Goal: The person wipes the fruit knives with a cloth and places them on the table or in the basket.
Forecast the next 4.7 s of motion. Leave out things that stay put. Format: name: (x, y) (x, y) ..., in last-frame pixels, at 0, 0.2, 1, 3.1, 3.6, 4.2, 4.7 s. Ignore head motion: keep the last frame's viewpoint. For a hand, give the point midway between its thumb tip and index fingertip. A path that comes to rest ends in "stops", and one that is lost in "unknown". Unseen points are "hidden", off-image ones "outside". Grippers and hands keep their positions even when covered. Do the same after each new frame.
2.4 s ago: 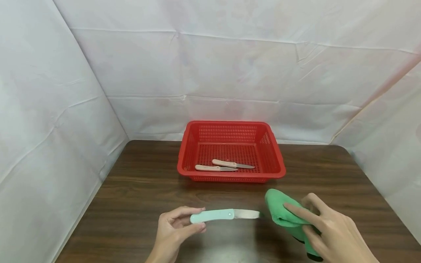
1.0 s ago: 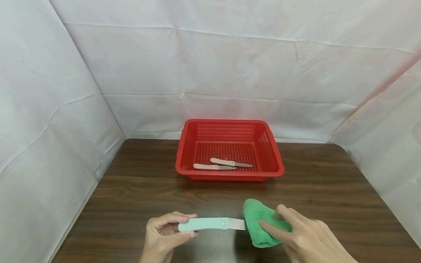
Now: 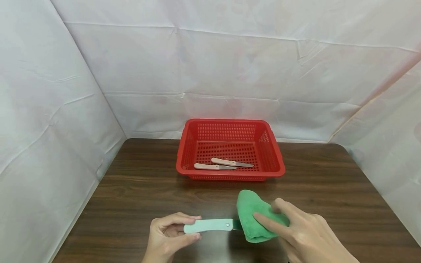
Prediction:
mint-green handled fruit knife: (222, 225) (225, 224) (213, 223) (209, 226) (209, 227) (218, 226) (210, 226)
green cloth with black trim: (257, 216) (249, 219) (258, 223) hidden hidden (243, 224) (250, 226)
left hand: (195, 232) (198, 230) (184, 230) (179, 234) (179, 236) (191, 234) (180, 235)
right hand: (265, 227) (255, 231) (264, 236) unknown

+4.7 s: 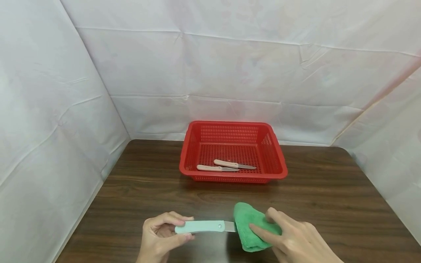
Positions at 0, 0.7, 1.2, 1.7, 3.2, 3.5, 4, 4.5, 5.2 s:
mint-green handled fruit knife: (214, 226) (207, 223) (210, 225) (213, 228) (205, 228) (203, 229) (206, 228) (216, 228) (205, 229)
green cloth with black trim: (253, 226) (264, 227) (268, 223) (273, 219) (256, 225) (255, 224) (254, 219) (239, 222) (249, 225)
left hand: (185, 234) (178, 224) (181, 220) (185, 231) (177, 229) (175, 229) (178, 230) (189, 230) (176, 230)
right hand: (253, 241) (269, 239) (276, 234) (284, 226) (261, 237) (262, 237) (261, 232) (245, 234) (255, 237)

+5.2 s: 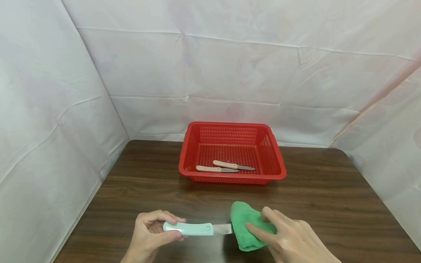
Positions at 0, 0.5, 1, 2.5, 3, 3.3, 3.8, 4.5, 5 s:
mint-green handled fruit knife: (205, 229) (202, 230) (209, 227) (208, 229) (210, 227) (216, 226) (217, 226) (214, 227) (206, 225)
green cloth with black trim: (249, 225) (252, 223) (251, 218) (255, 222) (251, 218) (246, 218) (241, 220) (243, 222) (249, 221)
left hand: (176, 231) (174, 230) (181, 228) (179, 230) (183, 229) (187, 228) (190, 227) (184, 228) (178, 226)
right hand: (255, 237) (259, 237) (259, 229) (262, 234) (260, 228) (254, 227) (247, 230) (249, 233) (253, 233)

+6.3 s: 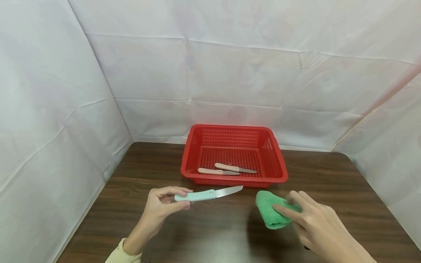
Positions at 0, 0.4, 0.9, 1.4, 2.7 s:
mint-green handled fruit knife: (209, 194) (215, 174) (219, 156) (223, 152) hidden
green cloth with black trim: (275, 209) (283, 210) (284, 214) (290, 225) hidden
left hand: (185, 202) (194, 180) (204, 159) (211, 153) unknown
right hand: (288, 214) (297, 209) (298, 216) (303, 239) unknown

